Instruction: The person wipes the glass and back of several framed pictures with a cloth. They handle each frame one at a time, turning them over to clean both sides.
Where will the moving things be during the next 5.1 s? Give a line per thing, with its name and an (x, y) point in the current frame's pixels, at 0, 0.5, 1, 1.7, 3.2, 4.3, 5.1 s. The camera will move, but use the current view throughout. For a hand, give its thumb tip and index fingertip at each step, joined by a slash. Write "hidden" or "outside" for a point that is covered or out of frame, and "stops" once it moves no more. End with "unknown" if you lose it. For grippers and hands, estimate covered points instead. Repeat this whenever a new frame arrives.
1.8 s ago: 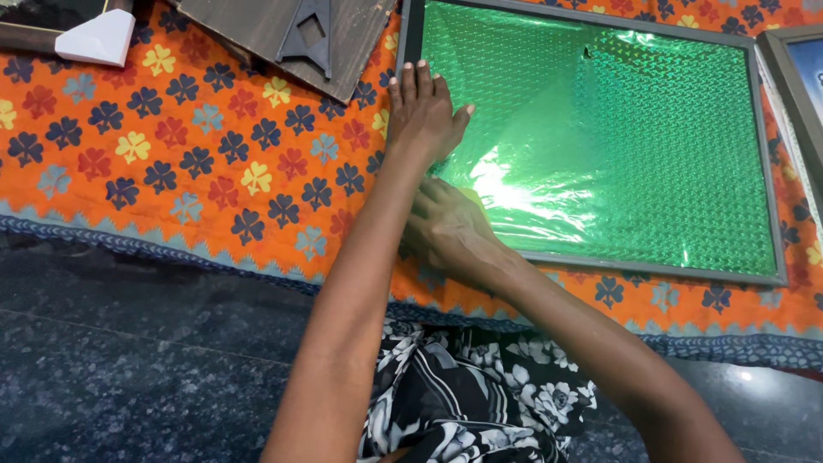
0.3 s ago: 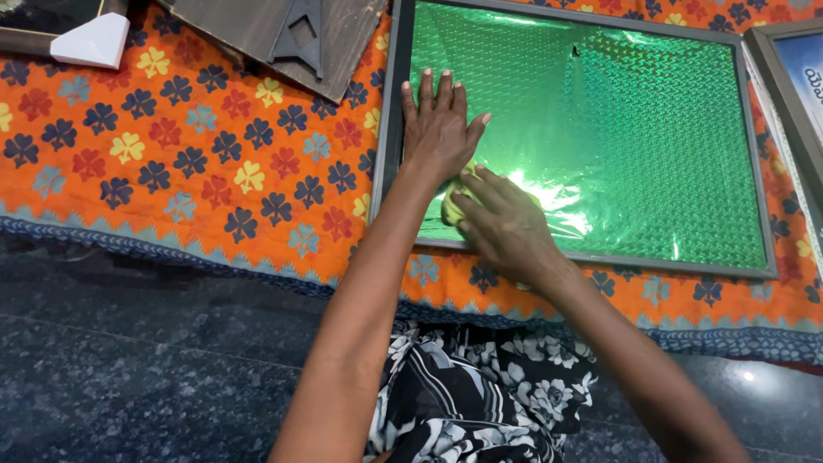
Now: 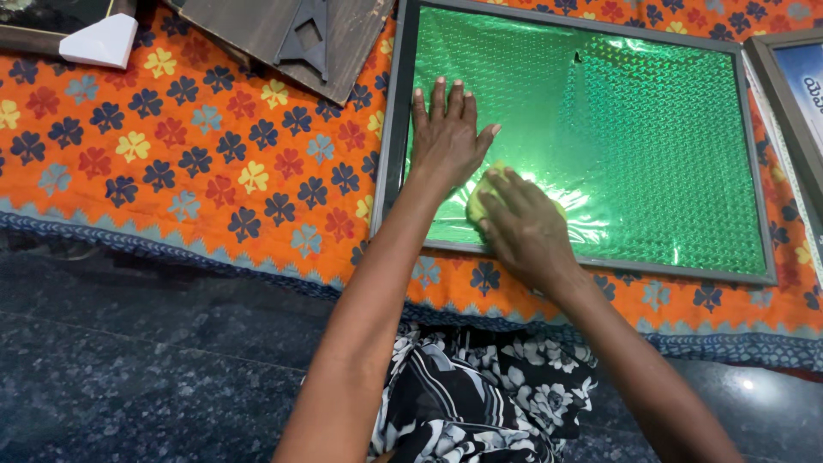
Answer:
yellow-green cloth: (502, 201) (506, 196) (534, 174) (519, 154) (496, 79) (464, 36) (509, 66)
left hand: (497, 123)/(468, 89) (509, 134)/(483, 99) (505, 125)/(480, 94) (504, 105)/(478, 83) (484, 65)/(467, 52) (479, 61)/(448, 27) (498, 73)/(471, 56)
right hand: (490, 220)/(489, 194) (497, 211)/(497, 187) (513, 187)/(522, 157) (486, 162)/(488, 126) (466, 89)/(470, 58) (446, 38)/(442, 13) (492, 70)/(500, 46)

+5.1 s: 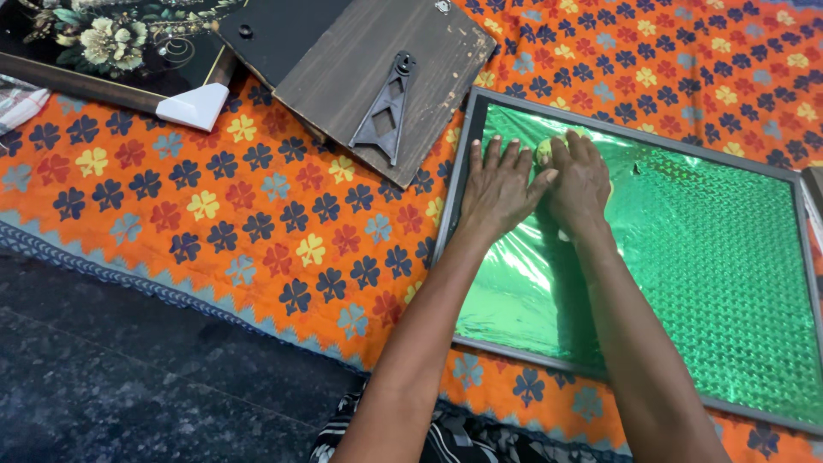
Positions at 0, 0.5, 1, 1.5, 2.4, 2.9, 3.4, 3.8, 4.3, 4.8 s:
yellow-green cloth: (563, 161) (590, 202) (592, 230) (598, 240) (635, 281) (647, 300) (694, 316) (746, 336) (782, 354) (816, 365)
left hand: (554, 173)/(526, 147) (568, 199)/(549, 170) (559, 223)/(552, 181) (562, 232)/(561, 193) (598, 248)/(586, 212) (612, 253)/(600, 214) (642, 283)/(635, 241) (681, 304)/(677, 262) (707, 318)/(704, 276) (743, 339)/(743, 292)
right hand: (545, 162)/(555, 140) (565, 207)/(568, 183) (575, 239)/(586, 214) (583, 250)/(597, 223) (615, 289)/(624, 263) (634, 307)/(645, 279) (676, 321)/(690, 295) (725, 339)/(744, 318) (769, 363)/(792, 342) (800, 377)/(817, 357)

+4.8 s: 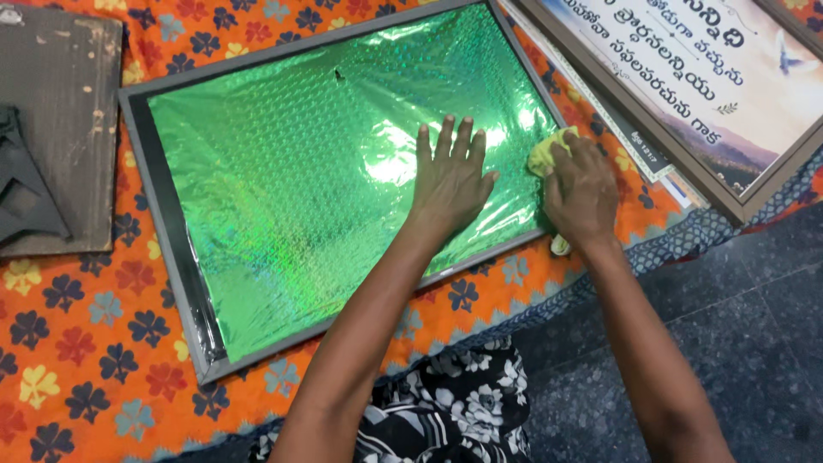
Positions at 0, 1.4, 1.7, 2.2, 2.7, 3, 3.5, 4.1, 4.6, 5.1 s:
yellow-green cloth: (556, 157) (493, 16) (447, 18) (383, 36) (361, 44) (312, 58) (248, 80) (255, 138) (312, 157) (355, 169)
left hand: (496, 173)/(479, 130) (457, 130)/(434, 90) (405, 103)/(377, 76) (358, 89)/(330, 56) (327, 88)/(304, 54) (285, 84)/(261, 52) (212, 109)/(190, 76) (240, 168)/(218, 134) (304, 197)/(277, 158) (357, 216)/(322, 174)
right hand: (551, 175)/(553, 149) (486, 18)/outside (436, 29)/(432, 3) (374, 45)/(371, 18) (349, 55)/(342, 33) (299, 73)/(288, 45) (220, 97)/(205, 71) (247, 168)/(221, 137) (309, 192)/(285, 154) (356, 212)/(330, 170)

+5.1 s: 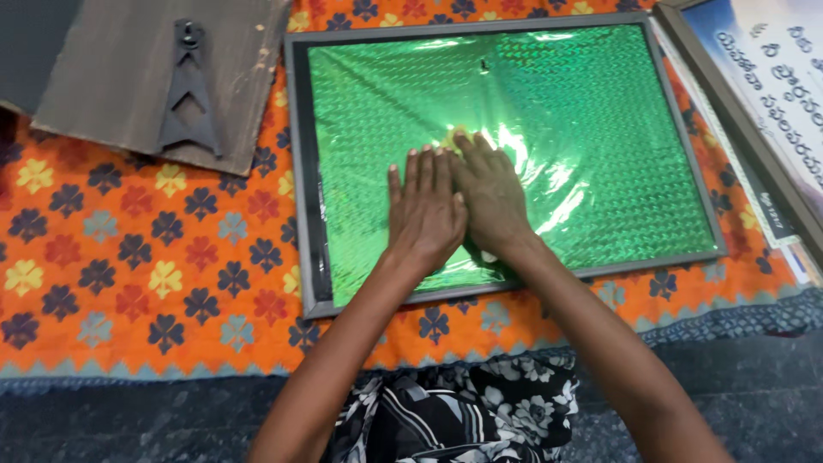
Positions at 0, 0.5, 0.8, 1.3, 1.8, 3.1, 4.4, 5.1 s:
yellow-green cloth: (471, 152) (607, 133) (638, 104) (645, 44) (571, 24) (370, 101) (604, 115) (687, 133)
left hand: (460, 196)/(437, 149) (588, 159)/(578, 115) (617, 125)/(612, 85) (619, 66)/(615, 29) (544, 41)/(536, 2) (339, 129)/(319, 90) (578, 141)/(569, 103) (661, 161)/(655, 119)
right hand: (458, 192)/(447, 147) (583, 158)/(587, 120) (614, 123)/(619, 91) (623, 61)/(628, 31) (544, 38)/(544, 4) (344, 125)/(331, 92) (580, 135)/(581, 101) (665, 158)/(664, 124)

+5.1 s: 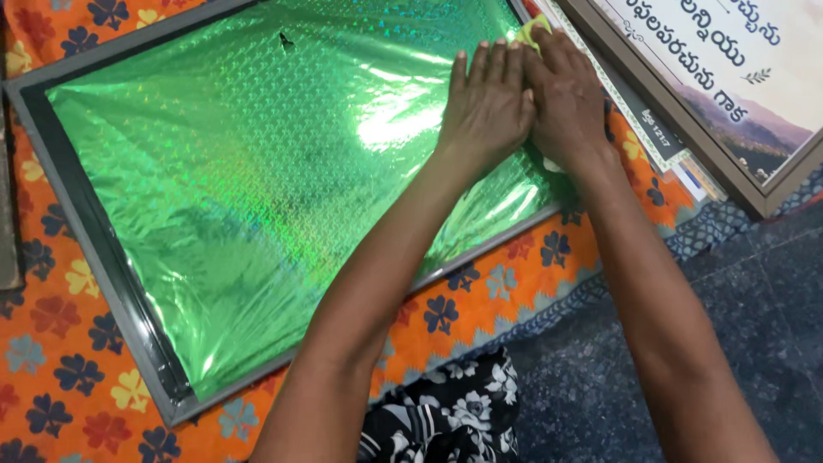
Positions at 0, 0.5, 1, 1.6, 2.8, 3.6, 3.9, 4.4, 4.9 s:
yellow-green cloth: (547, 51) (535, 122) (394, 203) (196, 334) (210, 136) outside (452, 26) (369, 162) (318, 282)
left hand: (527, 93)/(512, 41) (517, 155)/(499, 104) (394, 236)/(365, 183) (119, 350)/(85, 290) (89, 9)/(97, 3) (398, 19)/outside (421, 90)/(398, 37) (338, 174)/(333, 125) (247, 156)/(237, 114)
right hand: (531, 88)/(520, 46) (515, 146)/(507, 105) (390, 221)/(373, 180) (155, 387)/(106, 335) (118, 82)/(94, 39) outside (464, 42)/(457, 8) (365, 178)/(350, 147) (278, 187)/(235, 140)

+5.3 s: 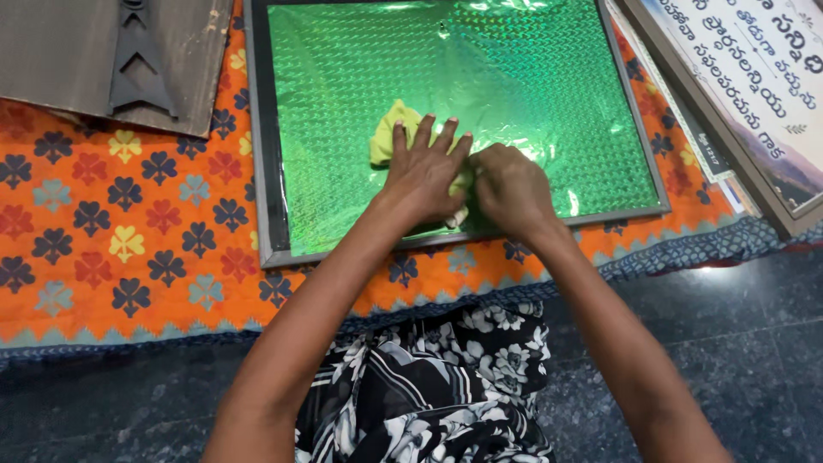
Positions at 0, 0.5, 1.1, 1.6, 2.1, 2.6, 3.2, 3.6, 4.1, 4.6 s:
yellow-green cloth: (405, 144) (375, 80) stops
grey picture frame with green foil back: (450, 116) (450, 116) (450, 116) (456, 113) (437, 74) (432, 60) (431, 58) (426, 53) (434, 42) (430, 34)
left hand: (455, 191)/(465, 133) (457, 189)/(465, 138) (452, 253)/(459, 172) (435, 208)/(443, 185) (439, 200)/(442, 147) (420, 168)/(423, 139) (439, 184)/(431, 133) (426, 167)/(421, 128) (477, 168)/(473, 114) (463, 141)/(469, 113)
right hand: (483, 171)/(473, 163) (465, 254)/(454, 210) (466, 244)/(469, 207) (472, 243)/(471, 201) (453, 200)/(451, 161) (458, 174)/(449, 149) (451, 181)/(448, 143) (485, 151)/(494, 111) (488, 154)/(499, 111) (497, 157)/(496, 123)

